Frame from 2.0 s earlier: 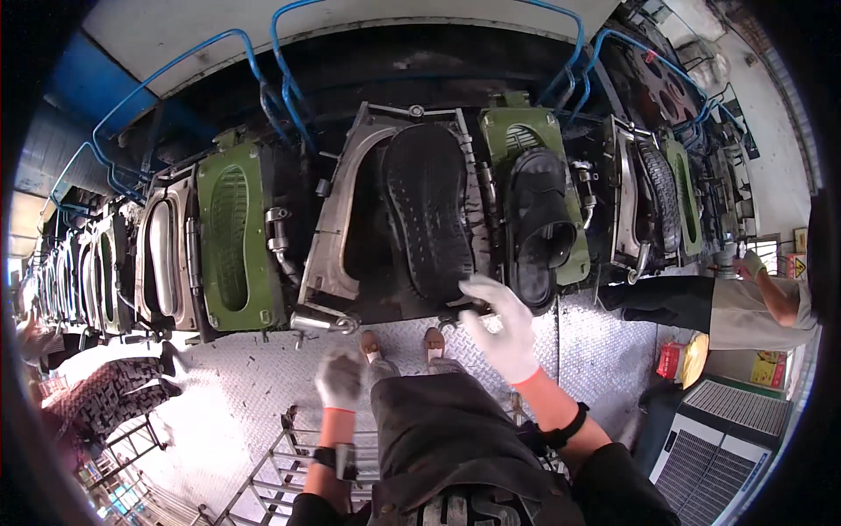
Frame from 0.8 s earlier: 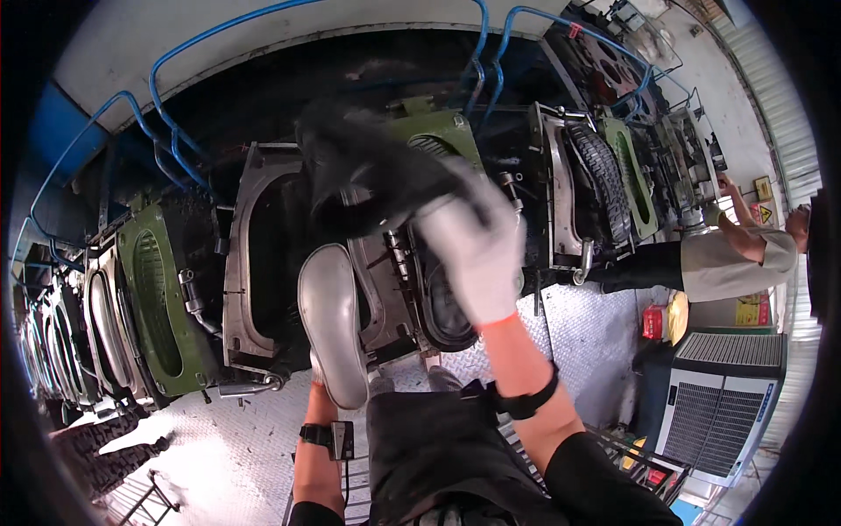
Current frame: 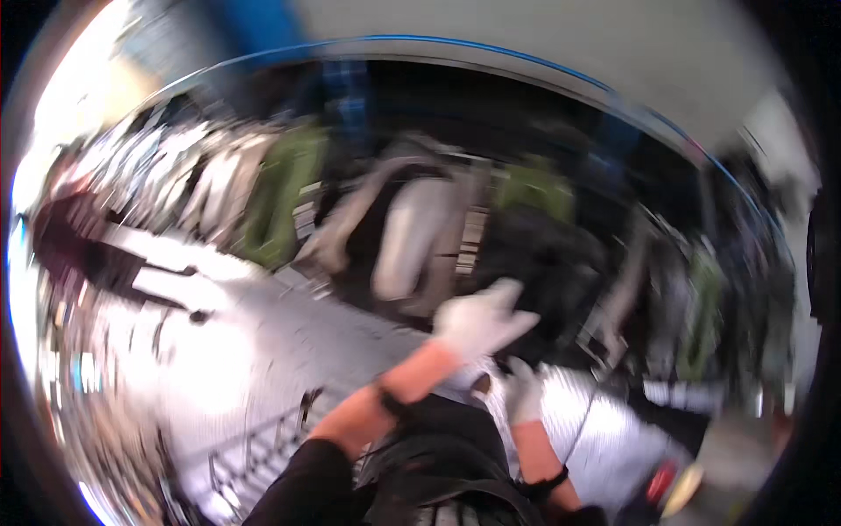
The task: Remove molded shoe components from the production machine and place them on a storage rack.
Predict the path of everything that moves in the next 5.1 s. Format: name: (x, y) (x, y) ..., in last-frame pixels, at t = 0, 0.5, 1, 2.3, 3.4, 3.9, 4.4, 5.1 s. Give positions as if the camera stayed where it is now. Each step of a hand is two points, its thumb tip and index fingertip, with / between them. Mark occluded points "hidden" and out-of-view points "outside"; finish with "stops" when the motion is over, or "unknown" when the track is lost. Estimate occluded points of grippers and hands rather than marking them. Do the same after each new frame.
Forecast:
black sandal: (506, 263) (223, 447) outside hidden hidden hidden hidden hidden
black sandal: (562, 289) (239, 432) outside hidden hidden hidden hidden hidden
black sandal: hidden hidden hidden (676, 287) (743, 256) (752, 333) (779, 359) (769, 356)
silver shoe last: hidden hidden hidden hidden (650, 316) (600, 301) (648, 284) (686, 290)
left hand: (529, 317)/(507, 296) (233, 439)/(224, 431) outside (612, 328)/(614, 318) (571, 345)/(575, 340) (522, 341)/(513, 321) (558, 332)/(548, 314) (717, 321)/(715, 322)
right hand: (507, 370)/(508, 361) (489, 409)/(473, 389) (470, 438)/(446, 430) (640, 351)/(667, 313) (766, 292)/(761, 285) (746, 388)/(742, 373) (764, 401)/(764, 392) (737, 396)/(729, 391)

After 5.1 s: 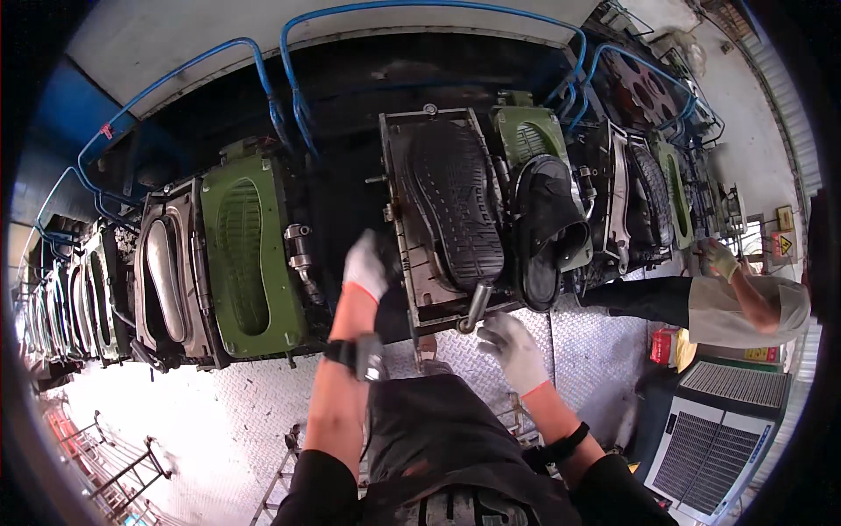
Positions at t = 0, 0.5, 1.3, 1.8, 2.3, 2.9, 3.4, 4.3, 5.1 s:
black sandal: (548, 230) (548, 230) (548, 230) (548, 230) (548, 230) (548, 230) outside hidden hidden
black sandal: (455, 201) (455, 201) (447, 198) (454, 184) (589, 139) (568, 211) (537, 525) hidden hidden
silver shoe last: hidden hidden hidden hidden (409, 250) (443, 182) stops
hinged metal mold frame: (410, 230) (403, 237) (361, 211) stops
hinged metal mold frame: (615, 197) (615, 197) (615, 197) (615, 197) (615, 197) (615, 197) (615, 197) (615, 197) (607, 175)
left hand: (348, 238)/(363, 236) (404, 355)/(406, 357) (419, 264)/(417, 250) (398, 304)/(407, 290) (392, 292)/(402, 282) (572, 257)/(548, 257) (552, 524)/(547, 523) (673, 507)/(666, 510) (583, 205)/(568, 202)
right hand: (507, 322)/(491, 316) (456, 354)/(468, 306) (449, 291)/(456, 230) (440, 271)/(442, 211) (644, 194)/(626, 173) (554, 318)/(548, 308) (610, 351)/(573, 346) (641, 395)/(616, 406) (690, 242)/(683, 230)

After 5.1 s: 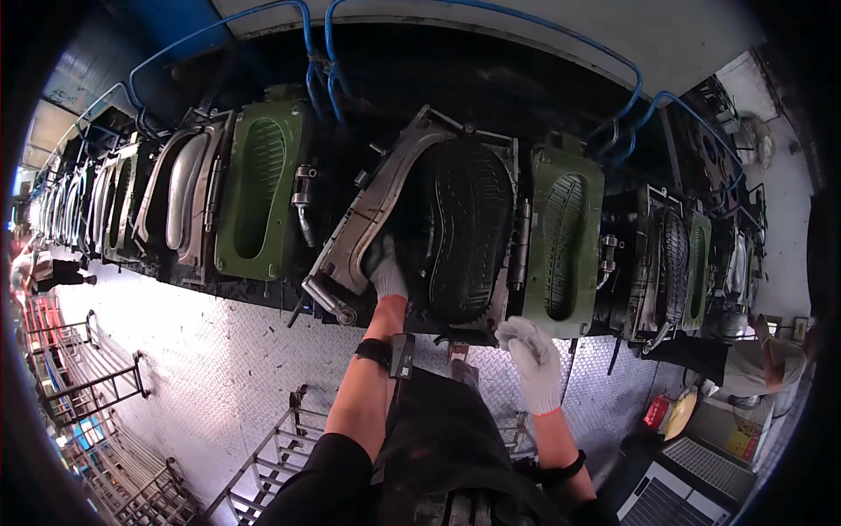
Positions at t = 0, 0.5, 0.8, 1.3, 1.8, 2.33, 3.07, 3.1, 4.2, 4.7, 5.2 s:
black sandal: (465, 230) (465, 219) (465, 214) (556, 149) (692, 269) (682, 299) (677, 288) (677, 288) (677, 288) (677, 288) (658, 305)
black sandal: (671, 267) (671, 267) (671, 267) (671, 267) (671, 267) (671, 267) (671, 267) (671, 267) (703, 241) (700, 308) (701, 295)
silver shoe last: hidden hidden hidden (434, 268) (462, 225) (462, 225) (462, 225) (462, 225) (462, 225) (462, 225) hidden
silver shoe last: hidden hidden hidden hidden hidden hidden hidden hidden (608, 323) (640, 264) (708, 322)
hinged metal mold frame: (644, 263) (644, 263) (644, 263) (644, 263) (644, 263) (644, 263) (612, 260) (604, 258) (569, 242) stops
left hand: (402, 242)/(390, 234) (425, 264)/(433, 257) (391, 295)/(403, 283) (364, 305)/(371, 295) (352, 276)/(366, 271) (586, 294)/(577, 290) (551, 344)/(564, 344) (543, 343)/(556, 340) (579, 342)/(581, 340) (609, 275)/(604, 269) (696, 316)/(689, 317)
right hand: (514, 343)/(513, 321) (433, 310)/(446, 259) (428, 298)/(443, 239) (639, 195)/(618, 181) (710, 332)/(701, 315) (681, 347)/(668, 338) (678, 327)/(685, 311) (675, 326)/(684, 307) (714, 271)/(722, 248) (703, 348)/(693, 336) (674, 367)/(666, 360)

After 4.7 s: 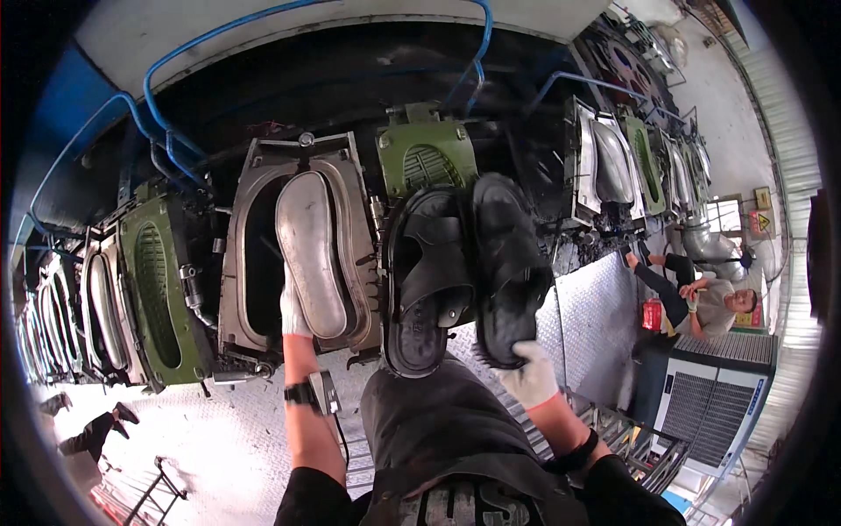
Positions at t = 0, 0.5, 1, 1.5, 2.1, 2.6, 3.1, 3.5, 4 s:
black sandal: (427, 276) (428, 294) outside (687, 523) hidden hidden hidden hidden hidden
black sandal: (510, 267) (493, 247) outside outside outside stops
wheeled metal rack: (578, 441) (578, 441) (578, 441) (578, 441) outside (538, 523) outside outside outside
silver shoe last: (310, 254) (319, 362) (319, 362) (319, 362) (319, 362) (319, 362) hidden hidden hidden
left hand: (292, 278)/(304, 268) (482, 291)/(469, 295) outside (680, 525)/(678, 523) (710, 458)/(707, 455) (690, 441)/(681, 436) (675, 449)/(663, 452) (651, 455)/(633, 458) outside
right hand: (521, 342)/(502, 319) (496, 365)/(484, 354) (513, 414)/(485, 415) (540, 503)/(525, 507) outside outside outside outside outside

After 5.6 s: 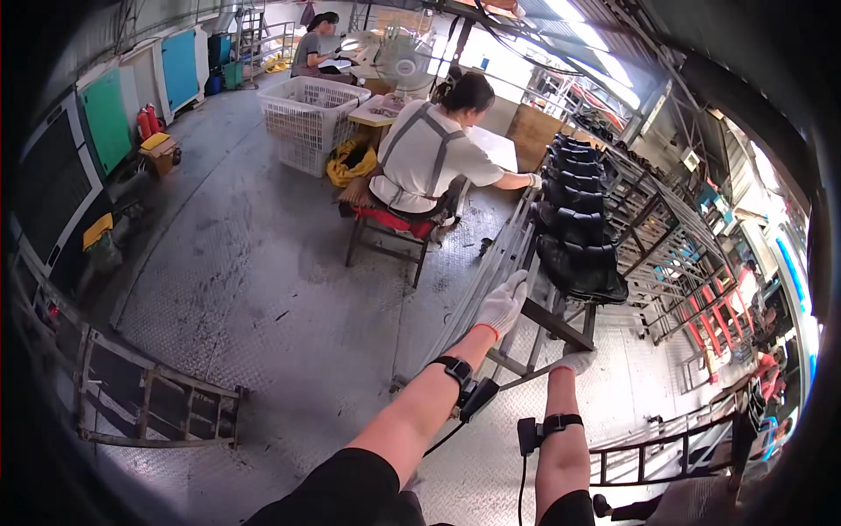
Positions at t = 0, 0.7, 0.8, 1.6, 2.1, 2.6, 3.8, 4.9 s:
wheeled metal rack: (539, 276) (557, 225) (556, 224) (545, 247) hidden hidden hidden hidden
wheeled metal rack: (118, 381) (118, 381) (118, 381) (118, 381) (118, 381) (118, 381) (70, 347) (56, 343)
left hand: (523, 286)/(522, 274) (550, 247)/(547, 237) (549, 242)/(546, 232) (326, 473)/(321, 474) (194, 505)/(195, 501) (177, 483)/(182, 477) outside unknown
right hand: (596, 350)/(586, 337) (605, 296)/(596, 289) (604, 295)/(595, 288) (541, 306)/(536, 303) (331, 420)/(330, 423) (97, 382)/(98, 384) (48, 355)/(54, 355) unknown

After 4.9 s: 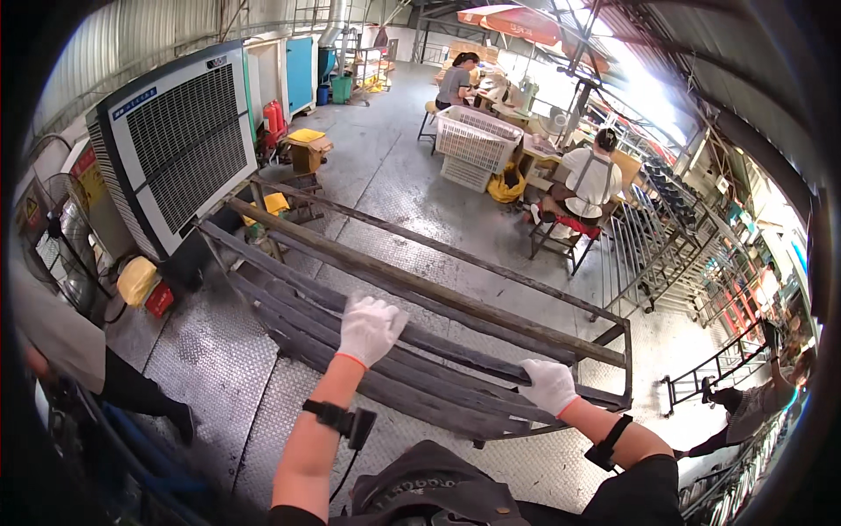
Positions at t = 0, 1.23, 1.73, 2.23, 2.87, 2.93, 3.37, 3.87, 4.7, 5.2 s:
wheeled metal rack: (414, 329) (201, 376) (201, 376) (201, 376) (201, 376) (201, 376) (201, 376) (201, 376) hidden hidden
left hand: (404, 313)/(398, 305) (325, 475)/(326, 475) (219, 502)/(223, 499) (151, 497)/(152, 492) outside (186, 512)/(184, 510) (137, 506)/(139, 512) (154, 507)/(156, 511) (171, 502)/(176, 501) (95, 444)/(102, 446)
right hand: (520, 385)/(524, 368) (456, 388)/(459, 353) (292, 443)/(279, 436) (223, 442)/(221, 440) (123, 471)/(120, 475) (118, 476)/(110, 479) unknown

